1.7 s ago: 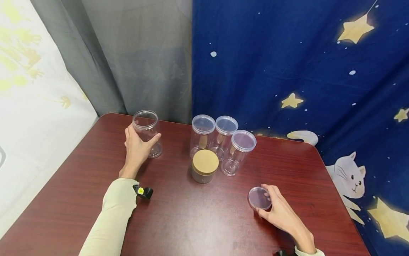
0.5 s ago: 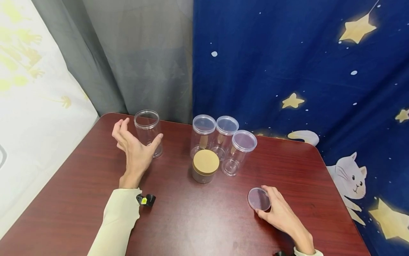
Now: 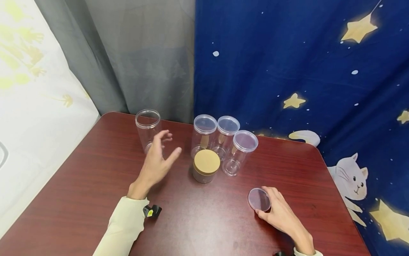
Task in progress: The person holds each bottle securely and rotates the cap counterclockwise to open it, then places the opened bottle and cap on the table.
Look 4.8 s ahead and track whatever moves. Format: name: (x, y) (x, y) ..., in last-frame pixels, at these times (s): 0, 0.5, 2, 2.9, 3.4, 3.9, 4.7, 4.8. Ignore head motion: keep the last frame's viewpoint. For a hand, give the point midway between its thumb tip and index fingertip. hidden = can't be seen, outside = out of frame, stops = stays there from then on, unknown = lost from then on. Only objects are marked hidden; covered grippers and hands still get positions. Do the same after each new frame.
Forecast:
gold jar lid: (207, 161) (207, 161) (207, 161) (204, 155) (206, 157) (211, 165) (218, 177) (219, 177)
short clear plastic jar: (204, 176) (204, 176) (204, 175) (194, 166) (193, 166) (197, 169) (205, 178) (205, 178)
left hand: (170, 140) (190, 164) (199, 167) (194, 161) (195, 163) (199, 169) (207, 179) (208, 179)
right hand: (256, 200) (255, 200) (255, 200) (255, 197) (245, 189) (218, 180) (213, 175) (213, 174)

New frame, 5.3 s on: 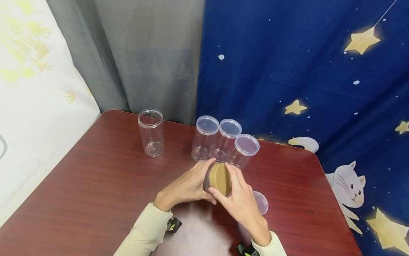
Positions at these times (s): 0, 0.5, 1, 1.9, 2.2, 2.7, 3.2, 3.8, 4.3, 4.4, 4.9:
right hand: (214, 176) (214, 178) (213, 179) (209, 186) (211, 186) (218, 179) (217, 179) (215, 179) (214, 181) stops

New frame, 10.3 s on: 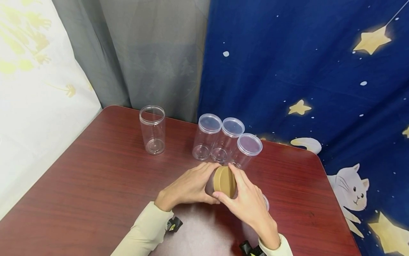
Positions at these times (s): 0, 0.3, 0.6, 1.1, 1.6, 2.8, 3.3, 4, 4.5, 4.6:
gold jar lid: (224, 182) (224, 182) (224, 182) (223, 183) (225, 182) (224, 184) (224, 185) (228, 181) (235, 179) (238, 179)
short clear plastic jar: (210, 183) (209, 183) (209, 183) (208, 183) (210, 184) (210, 185) (209, 185) (207, 177) (198, 170) (196, 168)
left hand: (216, 184) (216, 184) (216, 184) (216, 184) (217, 186) (216, 187) (216, 186) (208, 179) (196, 172) (192, 170)
right hand: (217, 178) (217, 179) (217, 180) (217, 183) (222, 178) (217, 181) (217, 184) (221, 180) (230, 179) (232, 178)

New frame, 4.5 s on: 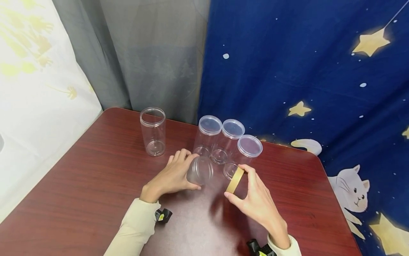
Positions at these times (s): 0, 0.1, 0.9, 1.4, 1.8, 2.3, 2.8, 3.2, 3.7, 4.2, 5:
gold jar lid: (236, 181) (238, 180) (263, 174) (265, 177) (264, 177) (262, 178) stops
short clear plastic jar: (199, 171) (196, 169) (182, 161) (176, 157) (173, 157) (172, 157) stops
left hand: (196, 173) (193, 171) (178, 162) (171, 156) (167, 155) (164, 155) (162, 155) (162, 155) (160, 149) (192, 147) (200, 141)
right hand: (230, 180) (232, 180) (260, 173) (264, 173) (264, 174) (262, 176) (261, 179) stops

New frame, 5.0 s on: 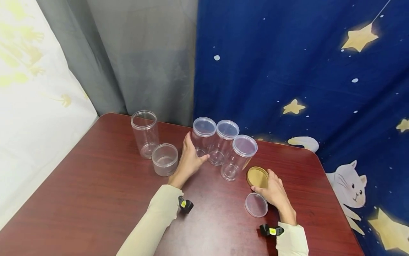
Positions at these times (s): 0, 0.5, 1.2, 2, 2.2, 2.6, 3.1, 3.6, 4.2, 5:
tall clear jar with translucent lid: (203, 139) (201, 140) (202, 152) (200, 168) (200, 171) (201, 180) (202, 186) stops
left hand: (195, 143) (197, 142) (195, 156) (195, 164) (196, 170) (198, 181) (201, 188) stops
right hand: (258, 179) (259, 180) (258, 180) (263, 164) (262, 161) (240, 171) (219, 178) (216, 180) (214, 183) (220, 177)

